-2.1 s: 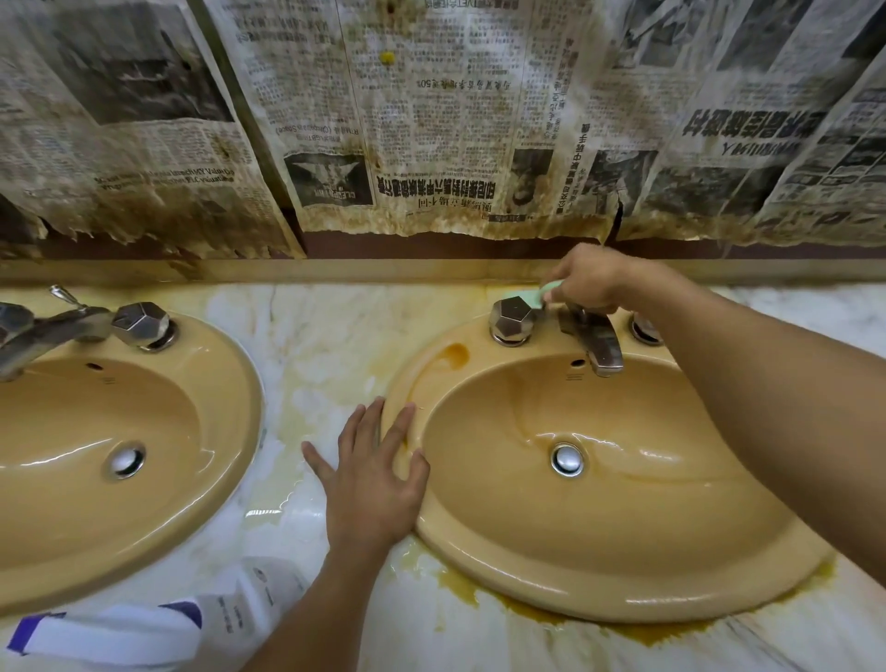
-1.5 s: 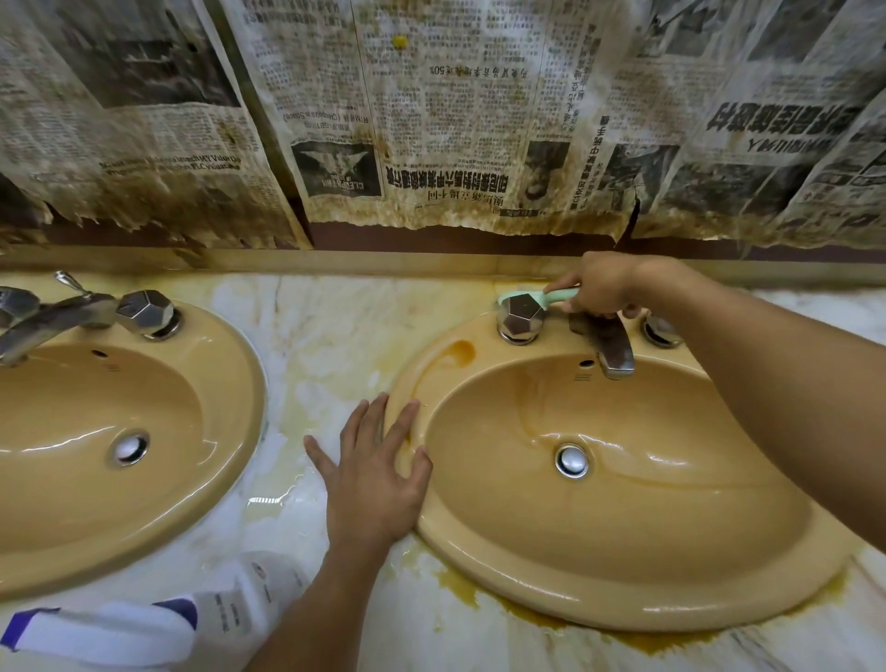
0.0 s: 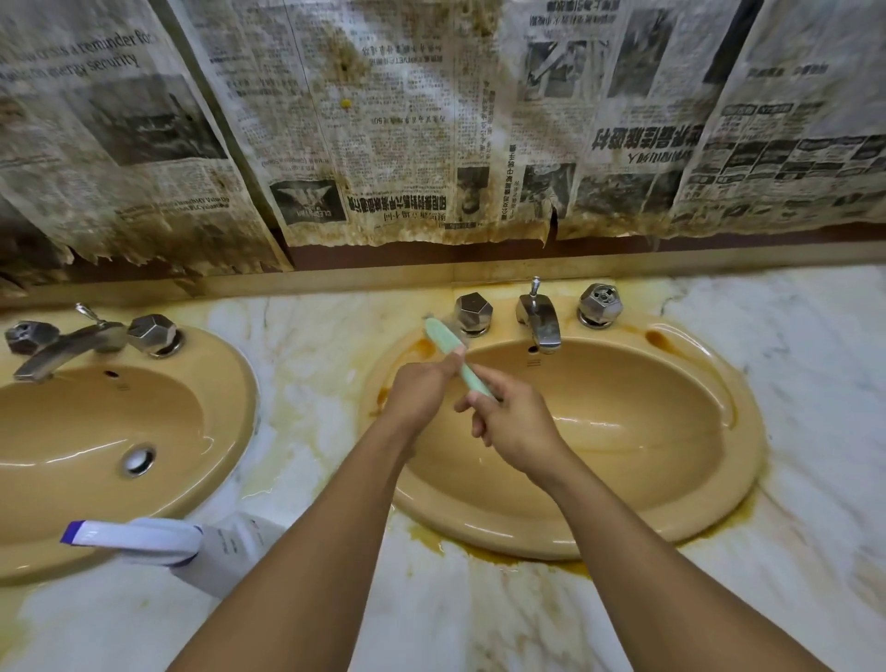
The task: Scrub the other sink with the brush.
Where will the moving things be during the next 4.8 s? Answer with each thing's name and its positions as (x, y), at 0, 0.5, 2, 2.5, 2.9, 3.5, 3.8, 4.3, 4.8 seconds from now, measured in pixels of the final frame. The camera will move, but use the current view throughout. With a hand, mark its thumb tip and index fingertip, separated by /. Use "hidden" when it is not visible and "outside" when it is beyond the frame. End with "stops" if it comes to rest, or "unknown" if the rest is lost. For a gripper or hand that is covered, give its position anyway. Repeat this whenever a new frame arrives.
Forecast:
light green scrub brush: (454, 351) (430, 332) (452, 301) (454, 301) (395, 337) (423, 335) (433, 337) (443, 349) (447, 346)
left hand: (460, 349)/(468, 374) (420, 348)/(416, 355) (455, 305)/(454, 302) (457, 308)/(463, 300) (380, 348)/(383, 343) (412, 342)/(411, 332) (419, 343)/(422, 335) (428, 354)/(431, 345) (428, 352)/(433, 343)
right hand: (475, 393)/(465, 359) (637, 424)/(649, 393) (736, 464)/(752, 431) stops

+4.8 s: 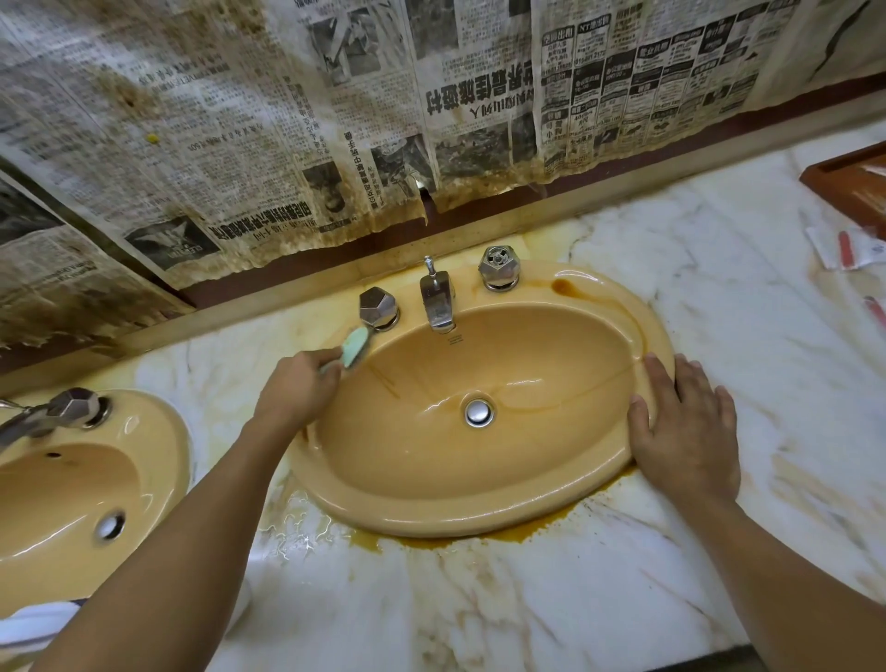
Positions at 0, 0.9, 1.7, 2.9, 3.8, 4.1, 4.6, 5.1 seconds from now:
light green scrub brush: (352, 349) (298, 400) (304, 382) (280, 446) (298, 403) (343, 353) (289, 417) (308, 465)
left hand: (331, 361)/(340, 349) (278, 419)/(288, 407) (282, 397)/(292, 384) (257, 466)/(273, 447) (281, 420)/(290, 404) (325, 366)/(337, 360) (268, 438)/(279, 420) (286, 484)/(297, 459)
right hand: (644, 398)/(661, 359) (643, 399)/(661, 359) (649, 427)/(665, 389) (643, 440)/(665, 402) stops

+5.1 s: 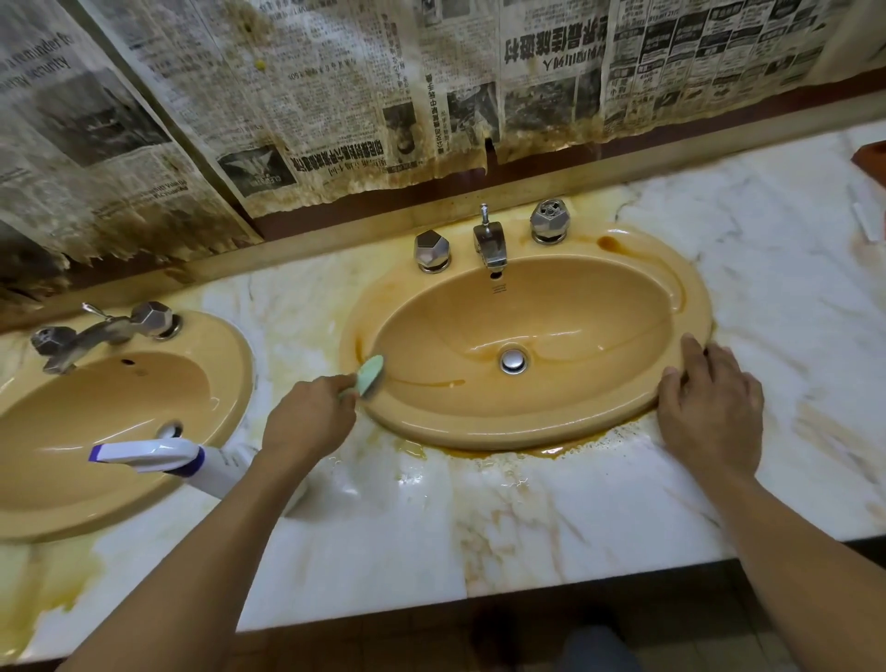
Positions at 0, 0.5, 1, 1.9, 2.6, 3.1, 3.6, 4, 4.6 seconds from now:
light green scrub brush: (365, 377) (353, 336) (348, 354) (368, 392) (372, 407) (368, 414) (431, 424) (433, 422) (355, 419)
left hand: (347, 389)/(355, 372) (341, 348)/(343, 345) (334, 365)/(343, 359) (355, 415)/(359, 400) (360, 430)/(359, 413) (357, 441)/(353, 421) (420, 448)/(415, 422) (421, 447)/(416, 420) (359, 434)/(364, 433)
right hand: (678, 371)/(698, 343) (680, 371)/(700, 342) (681, 372)/(702, 343) (678, 373)/(700, 342) (678, 374)/(700, 343) (683, 382)/(699, 345) (707, 403)/(716, 363) (709, 403)/(717, 365) (709, 409)/(713, 371)

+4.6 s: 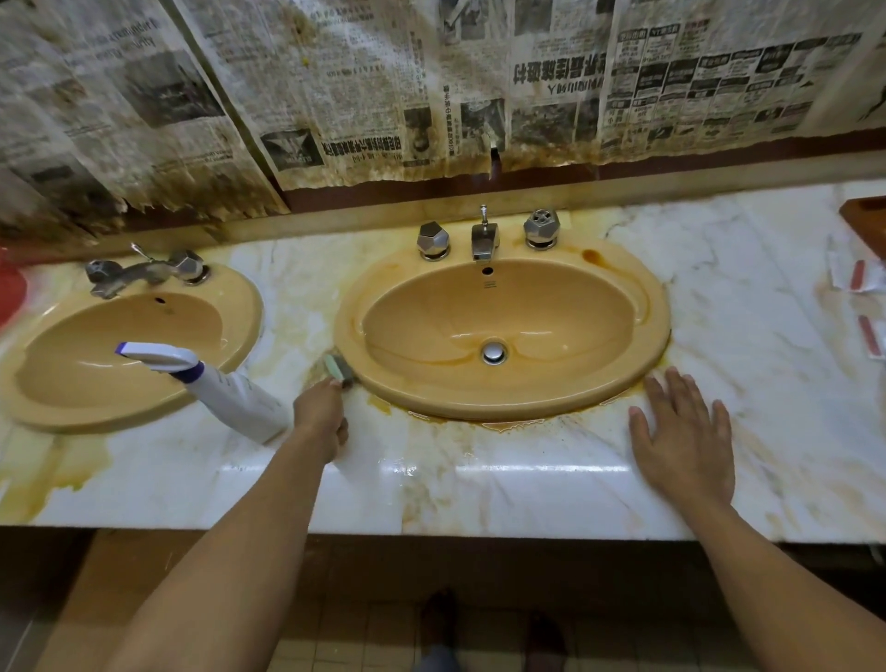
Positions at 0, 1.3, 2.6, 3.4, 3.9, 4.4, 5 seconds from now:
light green scrub brush: (336, 371) (418, 429) (394, 426) (446, 429) (435, 426) (481, 431) (477, 397)
left hand: (336, 384)/(342, 386) (418, 450)/(418, 431) (359, 397)/(362, 361) (349, 389)/(362, 362) (354, 390)/(367, 364) (355, 392)/(367, 366) (369, 392)/(372, 368)
right hand: (641, 408)/(658, 379) (642, 411)/(656, 380) (400, 444)/(407, 406) (460, 443)/(458, 415) (452, 437)/(446, 412) (500, 438)/(492, 413) (483, 416)/(490, 402)

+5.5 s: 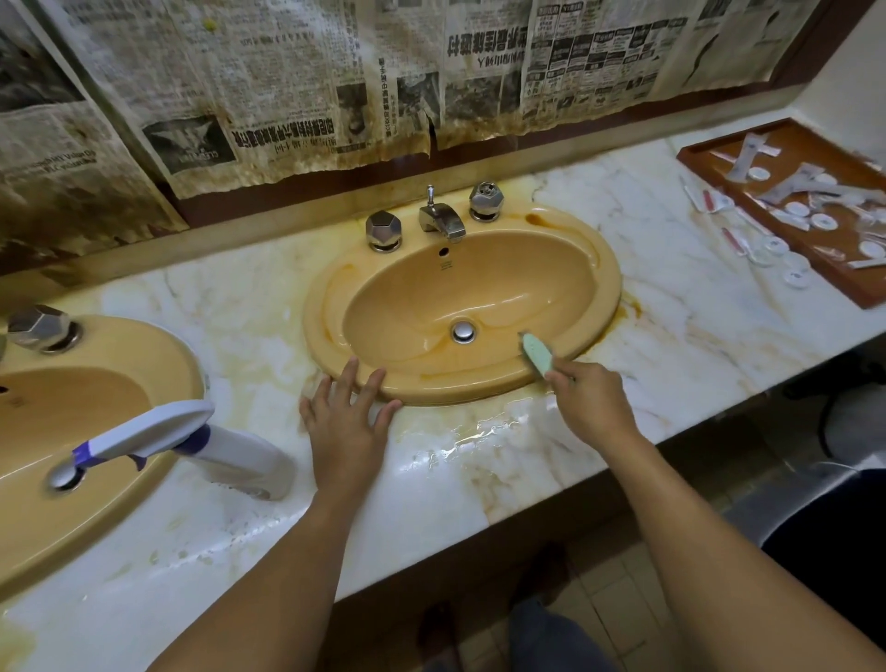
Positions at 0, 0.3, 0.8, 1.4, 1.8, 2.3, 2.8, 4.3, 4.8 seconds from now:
light green scrub brush: (540, 358) (485, 379) (465, 381) (538, 360) (549, 402) (609, 350) (621, 338) (645, 280) (638, 263)
left hand: (392, 402)/(378, 377) (391, 402)/(378, 378) (391, 403)/(379, 377) (389, 400)/(380, 377) (450, 396)/(434, 371) (475, 392)/(452, 371) (478, 397)/(452, 372) (531, 377)/(508, 353) (529, 378)/(501, 356)
right hand: (556, 372)/(550, 364) (503, 396)/(500, 370) (482, 397)/(476, 381) (555, 376)/(552, 358) (577, 410)/(555, 385) (639, 347)/(613, 334) (648, 331)/(620, 320) (651, 306)/(648, 295) (651, 277)/(634, 278)

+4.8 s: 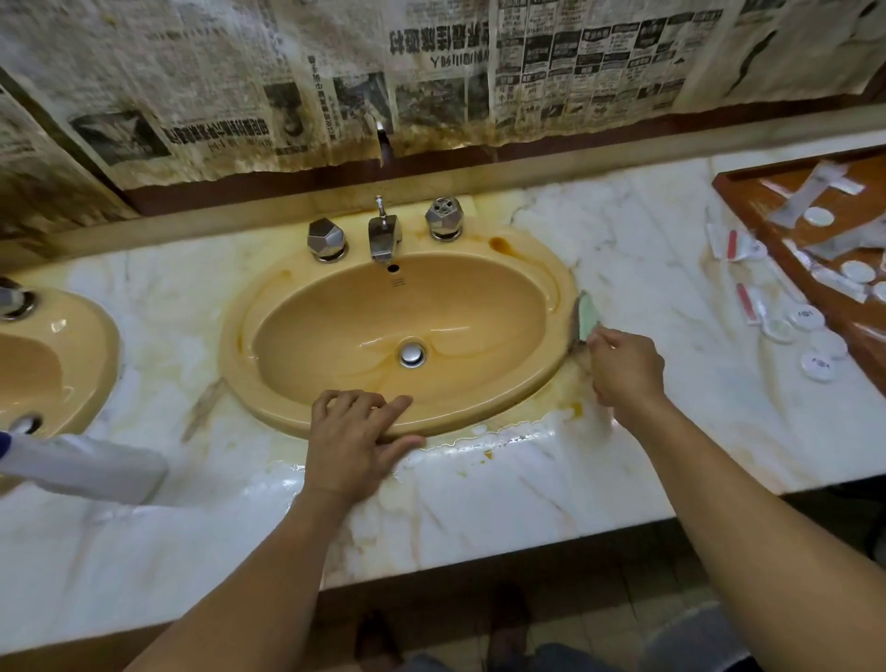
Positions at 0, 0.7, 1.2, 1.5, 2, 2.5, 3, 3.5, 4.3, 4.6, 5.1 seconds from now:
light green scrub brush: (587, 320) (457, 403) (563, 326) (570, 316) (589, 304) (590, 316) (593, 328) (552, 274) (542, 251) (523, 235) (497, 232)
left hand: (421, 433)/(402, 401) (421, 436)/(399, 404) (421, 435)/(401, 402) (421, 434)/(401, 402) (422, 433)/(400, 401) (422, 434)/(392, 404) (423, 431)/(392, 404) (422, 434)/(391, 405) (402, 437)/(381, 401) (362, 438)/(327, 404) (361, 438)/(326, 407)
right hand: (596, 340)/(582, 336) (483, 423)/(468, 409) (588, 343)/(575, 327) (587, 335)/(579, 317) (602, 316)/(598, 308) (604, 326)/(598, 320) (612, 342)/(603, 333) (571, 284)/(560, 280) (558, 260)/(551, 250) (539, 243)/(532, 233) (515, 236)/(504, 230)

